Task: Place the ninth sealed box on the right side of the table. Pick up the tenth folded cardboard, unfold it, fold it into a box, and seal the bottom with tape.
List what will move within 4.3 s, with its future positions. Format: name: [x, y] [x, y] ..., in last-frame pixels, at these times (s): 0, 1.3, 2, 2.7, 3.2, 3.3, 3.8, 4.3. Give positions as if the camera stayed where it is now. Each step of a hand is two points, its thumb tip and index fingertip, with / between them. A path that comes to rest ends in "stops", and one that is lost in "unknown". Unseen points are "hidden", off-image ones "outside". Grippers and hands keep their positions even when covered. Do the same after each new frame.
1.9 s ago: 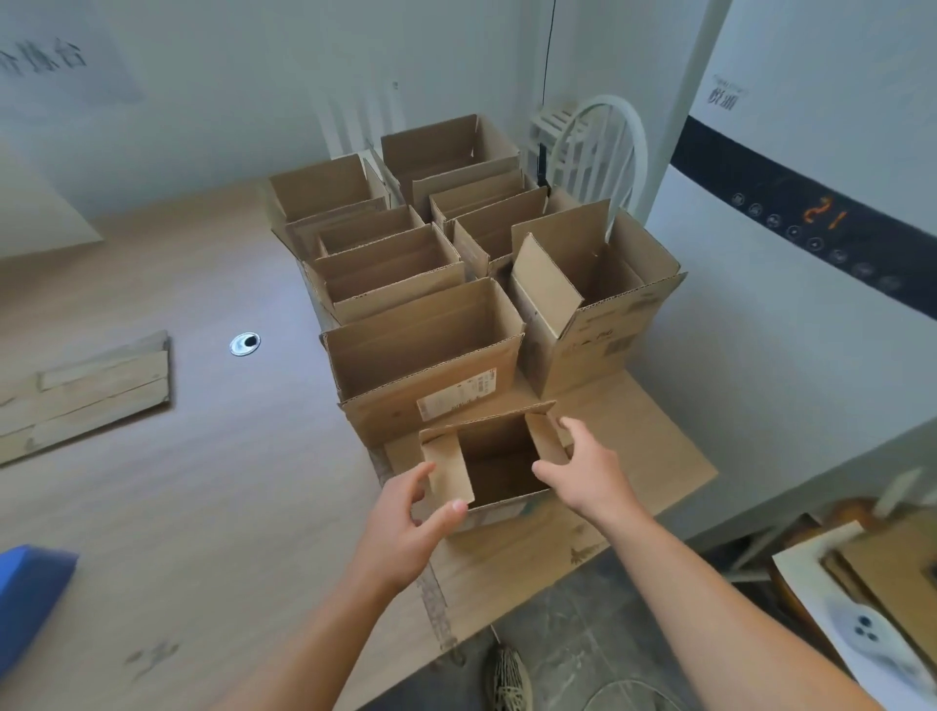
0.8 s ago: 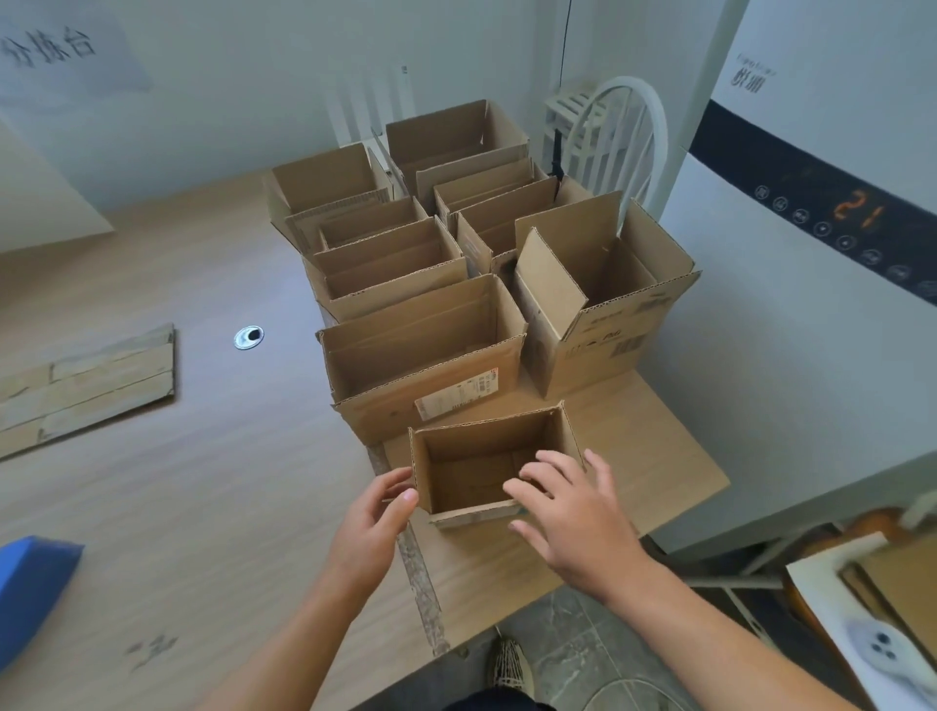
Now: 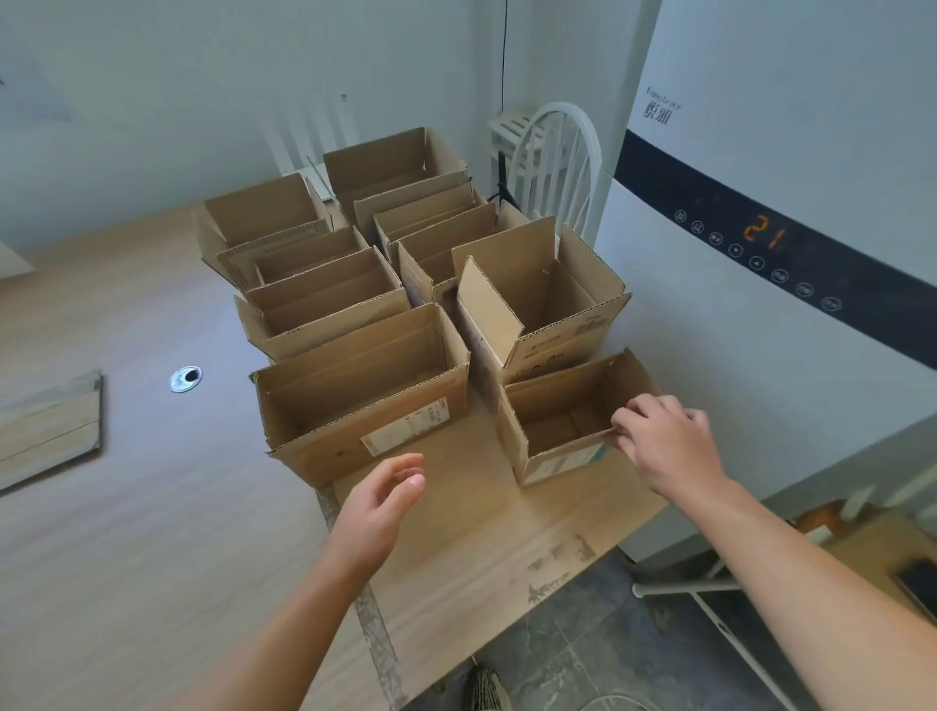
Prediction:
small cardboard box with white and teal label: [574, 418] hidden hidden hidden hidden hidden [398, 447] [398, 447]
small cardboard box with torn corrugated flaps: [47, 430] [47, 430] [15, 450] [63, 470] [56, 493] [56, 540] [88, 603] [89, 597]
left hand: [418, 479]/[427, 459] outside outside outside outside outside outside outside
right hand: [612, 429]/[612, 422] outside/[34, 463] [44, 433]/[98, 405] [92, 430]/[113, 425] [73, 487]/[108, 416] [76, 529]/[93, 475] [146, 593]/[158, 518] [134, 559]/[118, 519]

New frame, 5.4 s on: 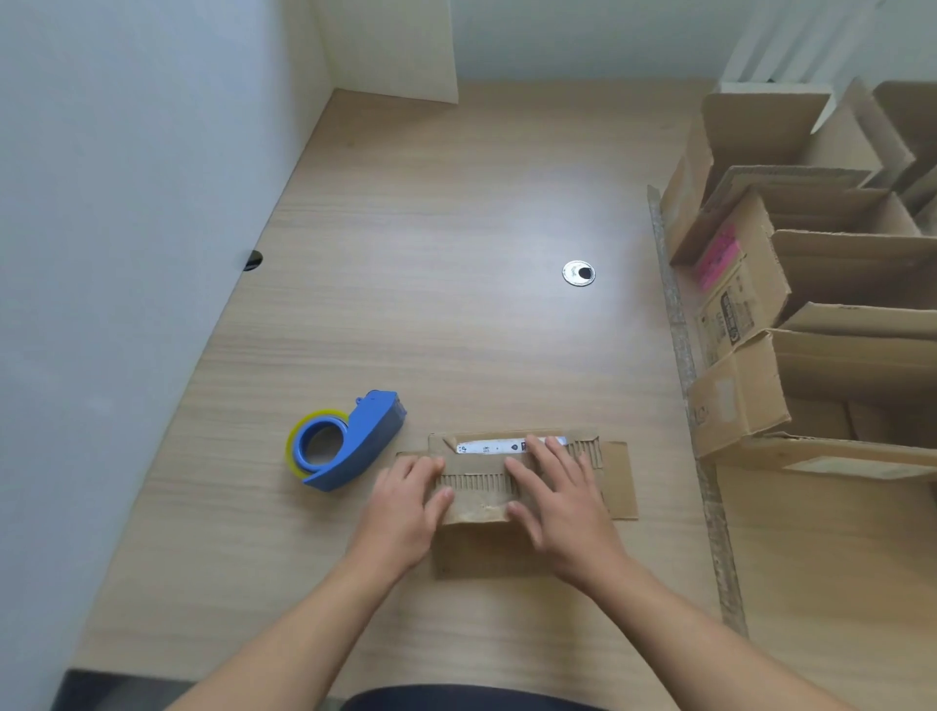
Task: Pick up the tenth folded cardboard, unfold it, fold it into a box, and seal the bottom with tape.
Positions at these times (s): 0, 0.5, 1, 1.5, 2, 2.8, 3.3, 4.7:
small cardboard box with torn corrugated flaps: [509, 495] [511, 497] [527, 498] [537, 511] [550, 505] [539, 504] [511, 493] [558, 481]
blue tape dispenser with yellowish roll: [346, 441] [347, 431] [439, 440] [475, 472] [473, 469] [475, 469] [329, 482] [423, 502]
left hand: [448, 484]/[442, 466] [369, 445]/[354, 386] [436, 483]/[465, 427] [475, 509]/[519, 452] [477, 499]/[512, 454] [487, 519]/[521, 450] [354, 469]/[383, 440] [445, 472]/[436, 469]
right hand: [509, 501]/[507, 459] [513, 498]/[512, 471] [540, 473]/[544, 422] [538, 478]/[538, 489] [623, 449]/[624, 472] [573, 462]/[597, 476] [574, 458]/[594, 473] [555, 488]/[564, 439]

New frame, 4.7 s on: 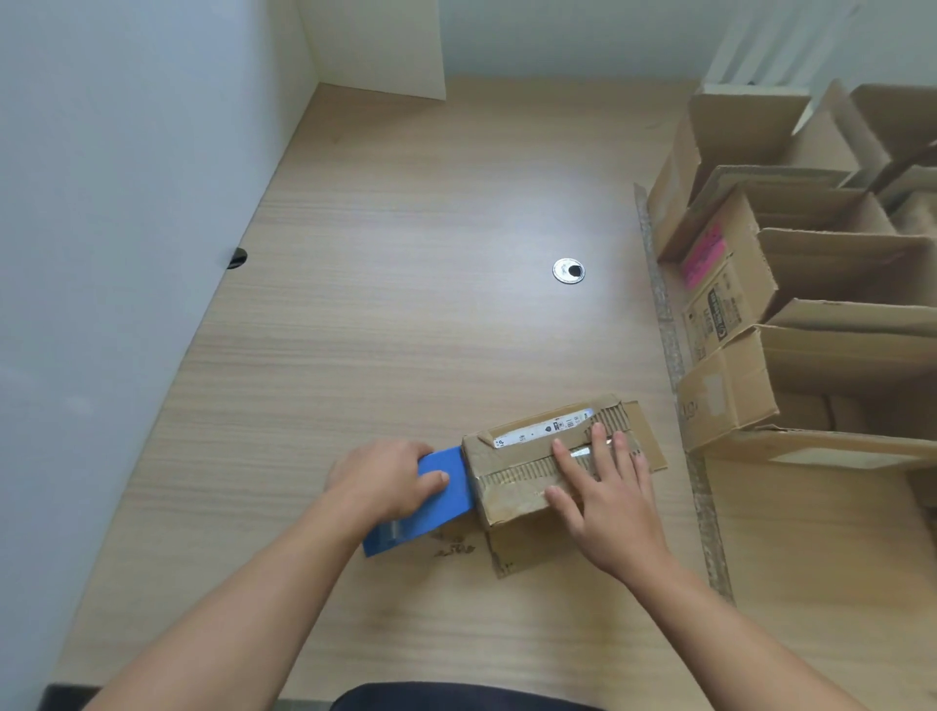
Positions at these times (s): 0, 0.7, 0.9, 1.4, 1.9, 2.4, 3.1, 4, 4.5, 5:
small cardboard box with torn corrugated flaps: [553, 476] [540, 455] [540, 451] [525, 448] [535, 442] [535, 442] [535, 442] [519, 421] [513, 410] [526, 405]
blue tape dispenser with yellowish roll: [417, 501] [382, 495] [381, 500] [392, 494] [427, 519] [372, 489] [402, 478] [395, 499] [397, 485] [417, 471]
left hand: [441, 470]/[430, 468] [380, 499]/[370, 431] [375, 505]/[366, 434] [396, 538]/[415, 474] [404, 541]/[449, 467] [410, 480]/[432, 460] [439, 472]/[456, 459] [413, 488]/[434, 454] [422, 469]/[428, 447] [455, 458]/[443, 451]
right hand: [550, 484]/[558, 435] [459, 496]/[483, 468] [481, 511]/[494, 476] [484, 476]/[483, 418] [518, 485]/[525, 505] [570, 496]/[584, 526] [549, 518]/[563, 520] [490, 505]/[493, 456] [498, 494]/[496, 459] [483, 476]/[485, 452]

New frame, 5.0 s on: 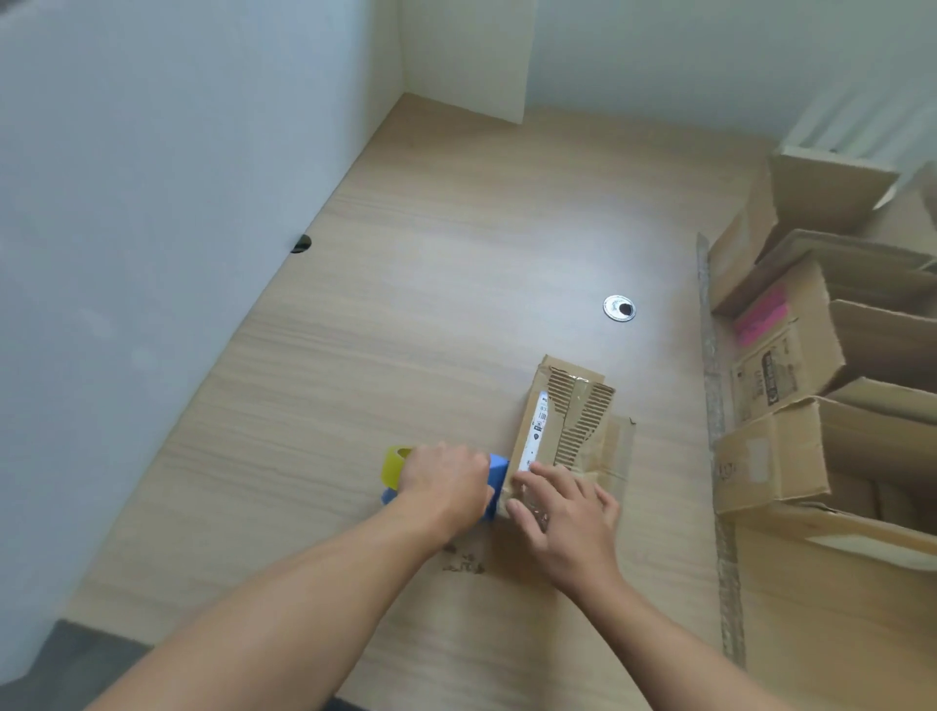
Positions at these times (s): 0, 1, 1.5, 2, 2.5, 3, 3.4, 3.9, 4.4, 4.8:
small cardboard box with torn corrugated flaps: [568, 437] [558, 473] [529, 458] [502, 470] [509, 469] [509, 469] [509, 469] [509, 469] [496, 458] [493, 445]
blue tape dispenser with yellowish roll: [444, 481] [394, 487] [407, 479] [419, 489] [449, 526] [417, 545] [409, 543] [403, 545] [406, 543] [367, 540]
left hand: [483, 476]/[472, 466] [410, 455]/[409, 424] [408, 478]/[413, 417] [427, 524]/[446, 475] [438, 548]/[479, 483] [448, 536]/[475, 511] [439, 531]/[455, 521] [428, 535]/[453, 515] [431, 530]/[455, 507] [388, 529]/[414, 495]
right hand: [509, 499]/[513, 475] [589, 511]/[520, 462] [522, 529]/[505, 474] [505, 500]/[507, 439] [517, 492]/[524, 506] [597, 520]/[611, 553] [566, 517]/[578, 545] [547, 512]/[546, 554] [533, 528]/[517, 468] [491, 513]/[486, 476]

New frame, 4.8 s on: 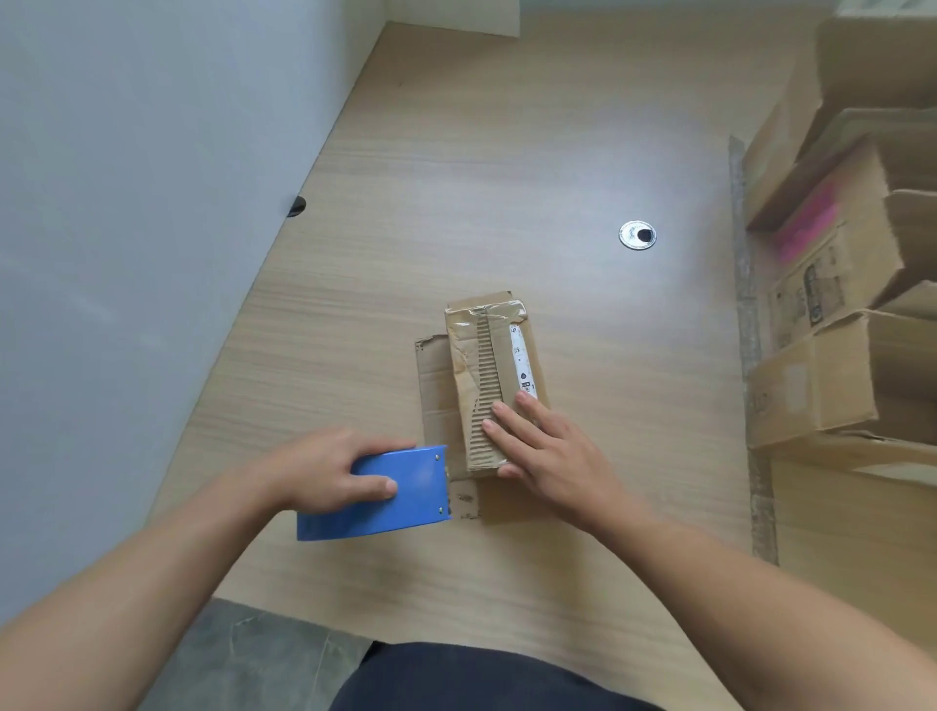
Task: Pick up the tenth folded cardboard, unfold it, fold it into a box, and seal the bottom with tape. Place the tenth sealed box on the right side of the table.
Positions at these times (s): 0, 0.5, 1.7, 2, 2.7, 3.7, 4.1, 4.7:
small cardboard box with torn corrugated flaps: [490, 393] [495, 384] [544, 407] [573, 437] [597, 413] [584, 479] [591, 485] [633, 549]
blue tape dispenser with yellowish roll: [373, 494] [410, 440] [375, 415] stops
left hand: [392, 482]/[419, 448] [440, 434]/[438, 393] [492, 432]/[481, 403] [482, 431]/[488, 396] [510, 394]/[482, 337] [496, 448]/[471, 393] [492, 447]/[471, 396] [512, 466]/[513, 430]
right hand: [500, 461]/[494, 424] [502, 451]/[498, 418] [551, 457]/[560, 447] [626, 396]/[672, 352] [694, 402]/[699, 392] [662, 453]/[668, 433] [677, 486]/[699, 421] [713, 572]/[710, 579]

